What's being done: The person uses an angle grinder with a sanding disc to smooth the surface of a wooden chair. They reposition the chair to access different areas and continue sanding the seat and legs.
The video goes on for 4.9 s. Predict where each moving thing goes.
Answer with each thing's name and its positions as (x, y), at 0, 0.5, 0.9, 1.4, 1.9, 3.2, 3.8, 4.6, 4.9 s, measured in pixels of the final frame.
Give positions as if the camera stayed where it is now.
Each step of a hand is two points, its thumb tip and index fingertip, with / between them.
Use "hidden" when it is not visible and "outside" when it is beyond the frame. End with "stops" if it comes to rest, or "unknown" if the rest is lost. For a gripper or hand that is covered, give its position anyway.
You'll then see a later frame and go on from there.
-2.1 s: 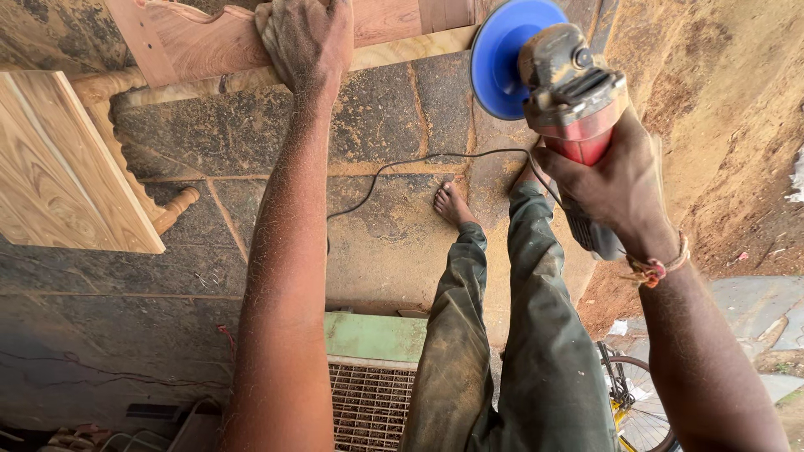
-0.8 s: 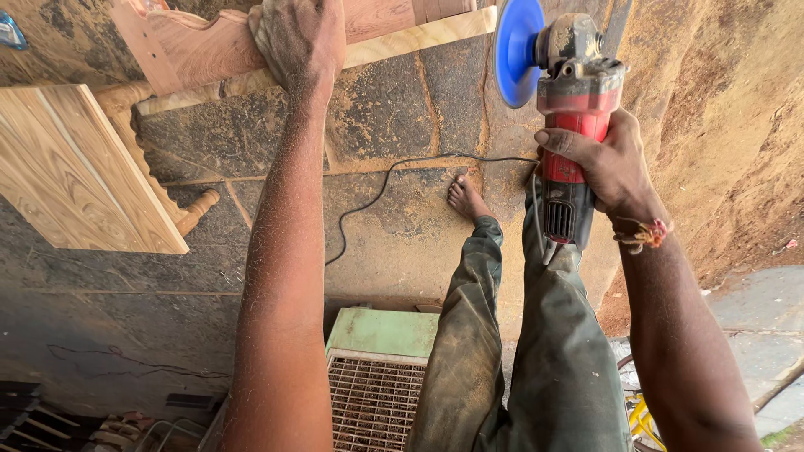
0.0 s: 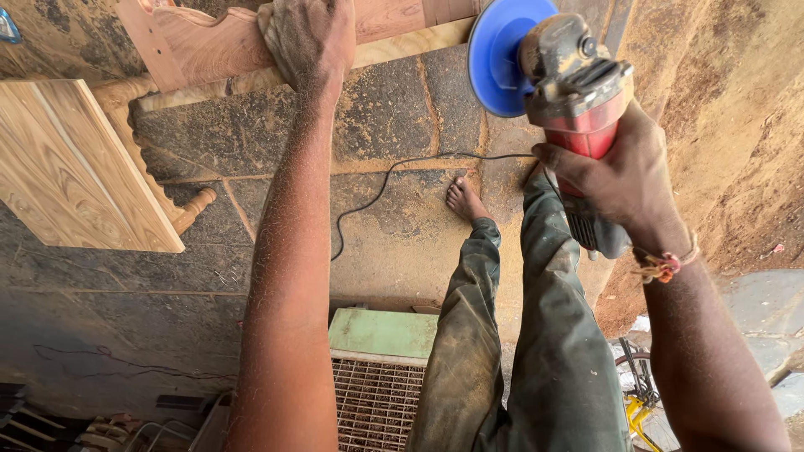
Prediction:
red angle grinder with blue sanding disc: (579, 128) (598, 131) (591, 123) (570, 124) (568, 125) (572, 126) (586, 137) (569, 122) (573, 116)
left hand: outside/(321, 11) outside/(310, 2) outside/(313, 5) outside/(307, 1) outside/(312, 14) outside/(308, 6) outside outside outside
right hand: (544, 152)/(574, 108) (565, 157)/(582, 122) (552, 143)/(580, 109) (542, 156)/(582, 105) (536, 156)/(581, 100) (539, 150)/(563, 107) (553, 159)/(578, 124) (542, 145)/(544, 119) (552, 132)/(550, 115)

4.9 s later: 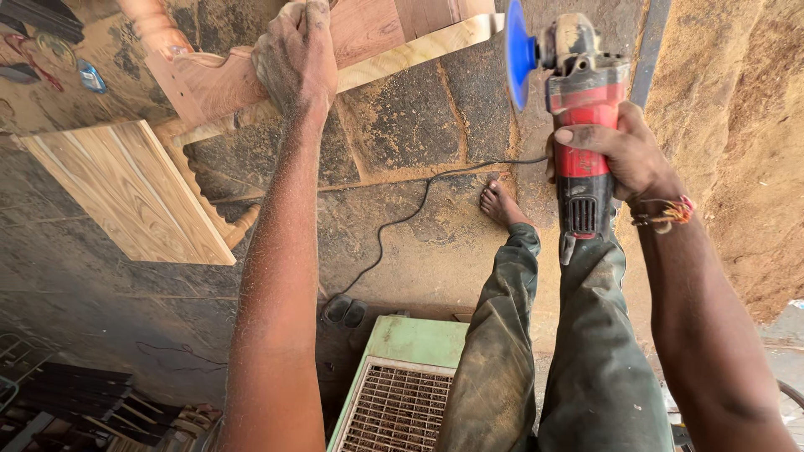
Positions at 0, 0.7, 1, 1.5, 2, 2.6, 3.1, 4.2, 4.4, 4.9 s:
red angle grinder with blue sanding disc: (585, 116) (593, 105) (589, 123) (564, 118) (584, 125) (496, 118) (471, 115) (547, 116) (565, 107) (545, 120)
wooden stool with turned legs: (333, 53) (334, 53) (304, 54) (293, 59) (312, 58) (278, 57) (264, 57) (294, 52) (296, 53) (310, 55)
left hand: outside/(314, 13) outside/(311, 27) outside/(305, 23) outside/(306, 27) outside/(300, 18) outside/(299, 18) outside/(295, 28) (283, 2)/(288, 26) outside/(286, 16) (279, 8)/(286, 23)
right hand: (562, 134)/(562, 116) (571, 115)/(571, 107) (556, 158)/(587, 102) (532, 148)/(571, 97) (554, 137)/(564, 120) (495, 162)/(530, 109) (479, 153)/(502, 102) (515, 141)/(534, 105) (539, 125)/(545, 108) (523, 136)/(521, 127)

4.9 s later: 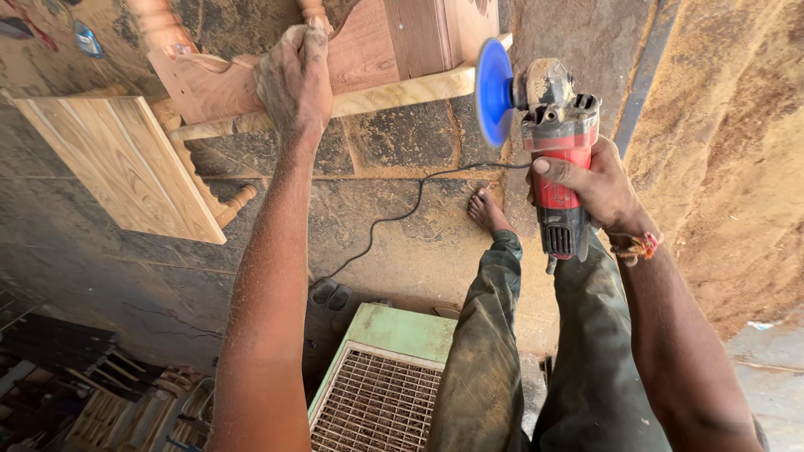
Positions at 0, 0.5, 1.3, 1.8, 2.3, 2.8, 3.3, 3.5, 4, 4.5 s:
red angle grinder with blue sanding disc: (560, 151) (547, 169) (615, 234) (613, 201) (545, 157) (432, 118) (434, 100) (443, 116) (561, 114) (789, 130)
wooden stool with turned legs: (339, 69) (342, 69) (352, 45) (482, 67) stops
left hand: (314, 22)/(318, 35) (307, 31)/(307, 44) (296, 48)/(249, 35) (577, 264)/(591, 237) (562, 183)/(583, 166) (401, 101)/(425, 87) (446, 102)/(468, 89) (414, 105)/(433, 83) (582, 140)/(591, 131) outside/(792, 169)
right hand: (538, 165)/(536, 154) (533, 189)/(529, 163) (592, 238)/(594, 224) (581, 218)/(619, 194) (516, 185)/(544, 155) (405, 120)/(408, 105) (415, 123)/(424, 118) (408, 116)/(414, 105) (543, 145)/(567, 106) (741, 155)/(786, 123)

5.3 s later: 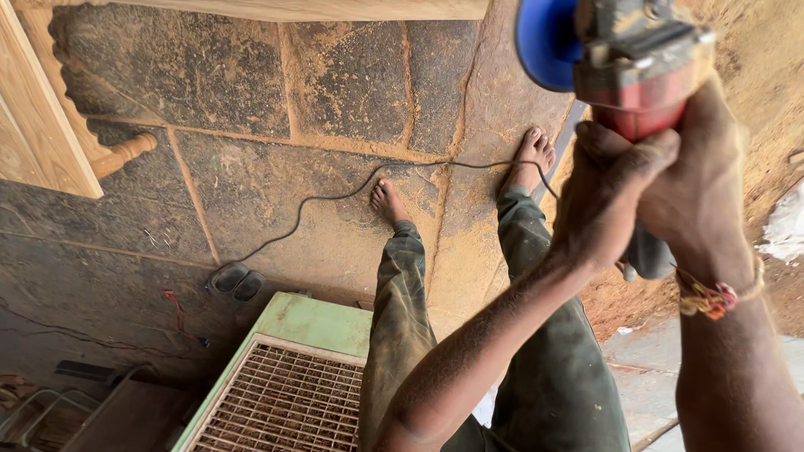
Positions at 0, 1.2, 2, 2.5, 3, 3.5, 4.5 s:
red angle grinder with blue sanding disc: (638, 100) (599, 67) (584, 83) (584, 95) (544, 86) (534, 96) (525, 49)
wooden stool with turned legs: (314, 8) (314, 8) (314, 8) (314, 8) outside outside outside
left hand: (667, 142)/(665, 149) (660, 95)/(597, 92) (623, 129)/(580, 113) (599, 170)/(526, 132) outside outside outside
right hand: (584, 120)/(648, 75) (564, 90)/(577, 78) (540, 115)/(581, 66) (551, 114)/(550, 89) (522, 100)/(512, 99) (515, 119)/(504, 98) (506, 69)/(500, 60)

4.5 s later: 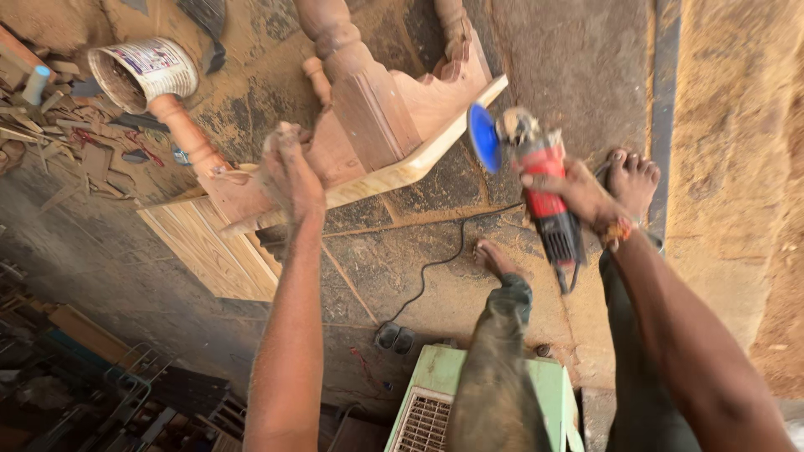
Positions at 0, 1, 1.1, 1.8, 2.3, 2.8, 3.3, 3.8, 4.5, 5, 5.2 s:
red angle grinder with blue sanding disc: (540, 166) (574, 249) (576, 244) (613, 267) (604, 254) (603, 233) (610, 231) (640, 232) (457, 269) (296, 205) (258, 203)
wooden stool with turned legs: (358, 144) (317, 162) (324, 167) (457, 195) (423, 117) (357, 36) (407, 72) stops
left hand: (283, 128)/(284, 127) (299, 233)/(261, 164) (305, 245)/(266, 172) (398, 275)/(372, 184) (306, 157)/(276, 96) outside (369, 153)/(327, 132) (456, 266)/(447, 261) (343, 299)/(355, 289) (247, 317)/(262, 311) (249, 305)/(266, 297)
right hand: (527, 185)/(526, 172) (560, 250)/(552, 237) (566, 251)/(556, 237) (605, 270)/(589, 252) (597, 258)/(583, 243) (602, 247)/(578, 229) (605, 235)/(584, 223) (625, 238)/(614, 228) (442, 284)/(450, 264) (289, 226)/(304, 206) (252, 217)/(262, 199)

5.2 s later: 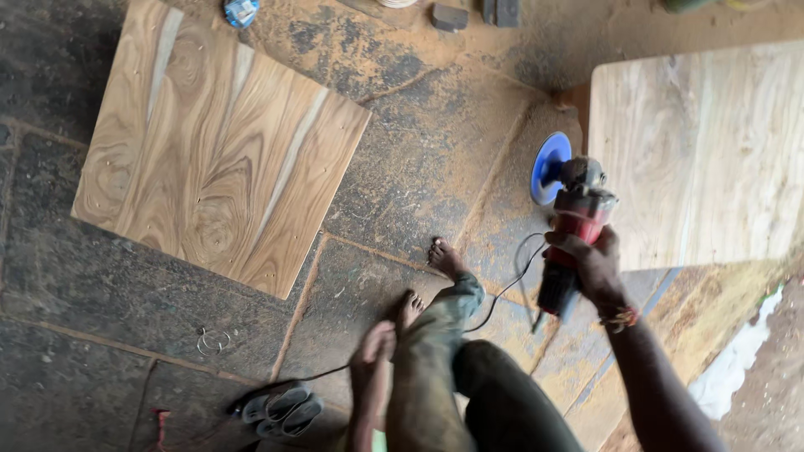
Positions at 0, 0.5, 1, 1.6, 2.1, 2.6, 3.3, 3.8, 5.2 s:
red angle grinder with blue sanding disc: (577, 223) (611, 213) (665, 235) (643, 202) (610, 212) (620, 259) (604, 272) (595, 170) (611, 302)
left hand: (389, 334)/(389, 325) (584, 279)/(556, 246) (610, 284)/(594, 234) (651, 226)/(617, 204) (628, 264)/(594, 219) (637, 278)/(596, 226) (609, 294)/(576, 268) (604, 213)/(572, 189) (616, 318)/(582, 292)
right hand: (557, 236)/(560, 218) (589, 218)/(605, 198) (640, 238)/(652, 235) (626, 210)/(636, 210) (590, 223)/(601, 222) (605, 255)/(616, 262) (596, 263)/(605, 275) (579, 197)/(596, 195) (597, 295)/(594, 299)

